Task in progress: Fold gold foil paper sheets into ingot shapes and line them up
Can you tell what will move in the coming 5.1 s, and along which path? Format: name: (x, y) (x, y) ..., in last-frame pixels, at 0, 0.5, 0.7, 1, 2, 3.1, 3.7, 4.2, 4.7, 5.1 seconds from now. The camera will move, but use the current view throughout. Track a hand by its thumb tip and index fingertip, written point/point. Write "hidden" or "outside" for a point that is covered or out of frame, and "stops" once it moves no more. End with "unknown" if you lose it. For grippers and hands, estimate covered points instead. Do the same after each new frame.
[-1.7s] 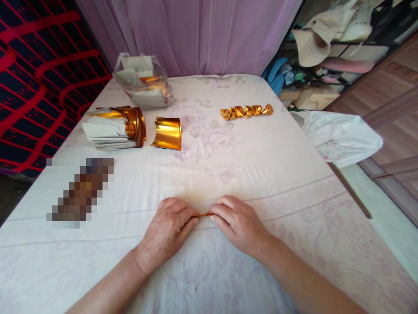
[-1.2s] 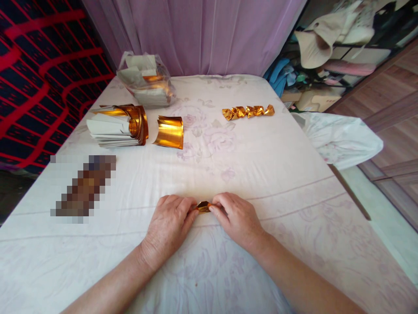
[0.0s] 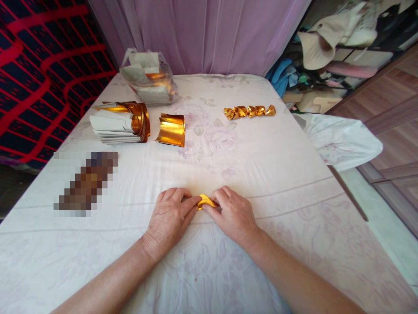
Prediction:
left hand: (196, 206)/(202, 198) (194, 207)/(202, 198) (194, 207)/(202, 198) (194, 207)/(202, 198) (195, 208)/(202, 198) (196, 208)/(202, 198) (196, 215)/(200, 208) (186, 216)/(193, 210) (187, 216)/(191, 210) (193, 218)/(198, 207)
right hand: (205, 203)/(213, 204) (219, 202)/(218, 206) (217, 202)/(215, 204) (206, 212)/(203, 197) (214, 220)/(213, 202) (219, 225)/(216, 207) stops

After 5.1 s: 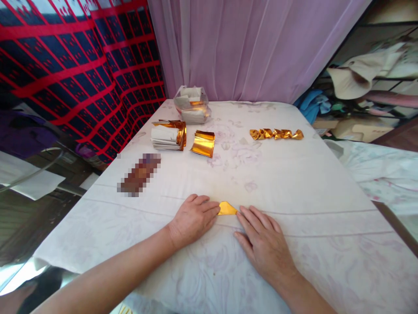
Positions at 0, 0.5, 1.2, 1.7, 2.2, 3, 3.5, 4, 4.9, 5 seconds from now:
gold foil paper sheet: (226, 208) (227, 207) (229, 205) (228, 205) (226, 210) (222, 204) (220, 215) stops
left hand: (215, 218)/(220, 210) (218, 210)/(218, 209) (218, 203)/(219, 201) (219, 203)/(218, 205) (223, 209)/(220, 212) (210, 197)/(215, 195) (218, 212)/(223, 207) (215, 210)/(219, 207) (216, 222)/(216, 217) (218, 219)/(216, 214)
right hand: (238, 229)/(234, 214) (239, 213)/(236, 213) (239, 208)/(236, 208) (241, 208)/(237, 211) (234, 210)/(230, 212) (231, 217)/(224, 216) (219, 234)/(219, 225) (233, 226)/(225, 220) stops

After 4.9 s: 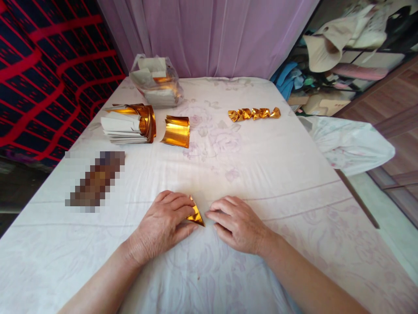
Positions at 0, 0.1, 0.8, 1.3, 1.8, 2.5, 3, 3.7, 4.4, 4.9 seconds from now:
right hand: (215, 222)/(206, 220) (214, 222)/(207, 219) (209, 227)/(205, 218) (211, 219)/(208, 218) (205, 218)/(207, 217) (203, 214)/(206, 216) (202, 215)/(205, 216) (206, 210)/(207, 209) (209, 207)/(208, 207) (214, 201)/(208, 200)

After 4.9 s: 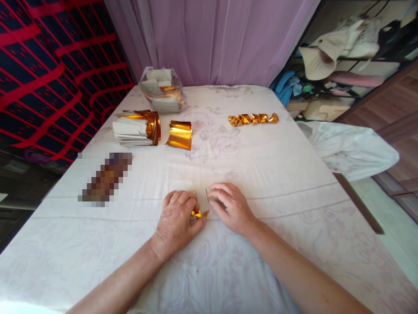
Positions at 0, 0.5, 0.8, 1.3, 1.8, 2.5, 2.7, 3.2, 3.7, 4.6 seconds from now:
left hand: (200, 214)/(197, 213) (198, 214)/(198, 213) (203, 216)/(197, 215) (190, 213)/(196, 210) (185, 205)/(199, 202) (190, 209)/(197, 203) (190, 212)/(198, 209) (194, 213)/(204, 210) (195, 215)/(207, 208) (196, 216)/(206, 210)
right hand: (213, 199)/(208, 198) (212, 201)/(205, 198) (208, 197)/(198, 189) (209, 193)/(202, 191) (206, 197)/(204, 199) (207, 203)/(203, 205) (208, 200)/(204, 202) (205, 202)/(205, 205) stops

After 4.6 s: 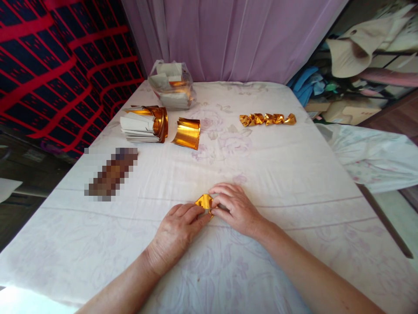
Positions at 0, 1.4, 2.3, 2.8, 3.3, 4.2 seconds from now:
left hand: (200, 221)/(211, 216) (199, 221)/(211, 215) (200, 225)/(210, 219) (200, 226)/(211, 221) (192, 216)/(195, 206) (196, 211)/(196, 209)
right hand: (212, 208)/(213, 209) (215, 226)/(211, 224) (221, 218)/(213, 213) (224, 217)/(216, 214) (217, 214)/(214, 213) (214, 213)/(211, 213)

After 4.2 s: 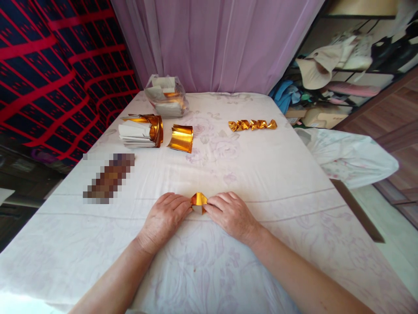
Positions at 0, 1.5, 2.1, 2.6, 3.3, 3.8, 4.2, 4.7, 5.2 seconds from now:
left hand: (192, 208)/(191, 206) (192, 199)/(192, 199) (194, 203)/(195, 200) (193, 199)/(193, 198) (194, 202)/(195, 198) (194, 203)/(196, 198) (193, 201)/(195, 199) (191, 203)/(187, 201) (191, 201)/(189, 198)
right hand: (208, 209)/(205, 210) (210, 200)/(206, 199) (208, 205)/(204, 200) (207, 203)/(204, 200) (207, 209)/(204, 201) (212, 209)/(208, 207) (203, 203)/(203, 204) stops

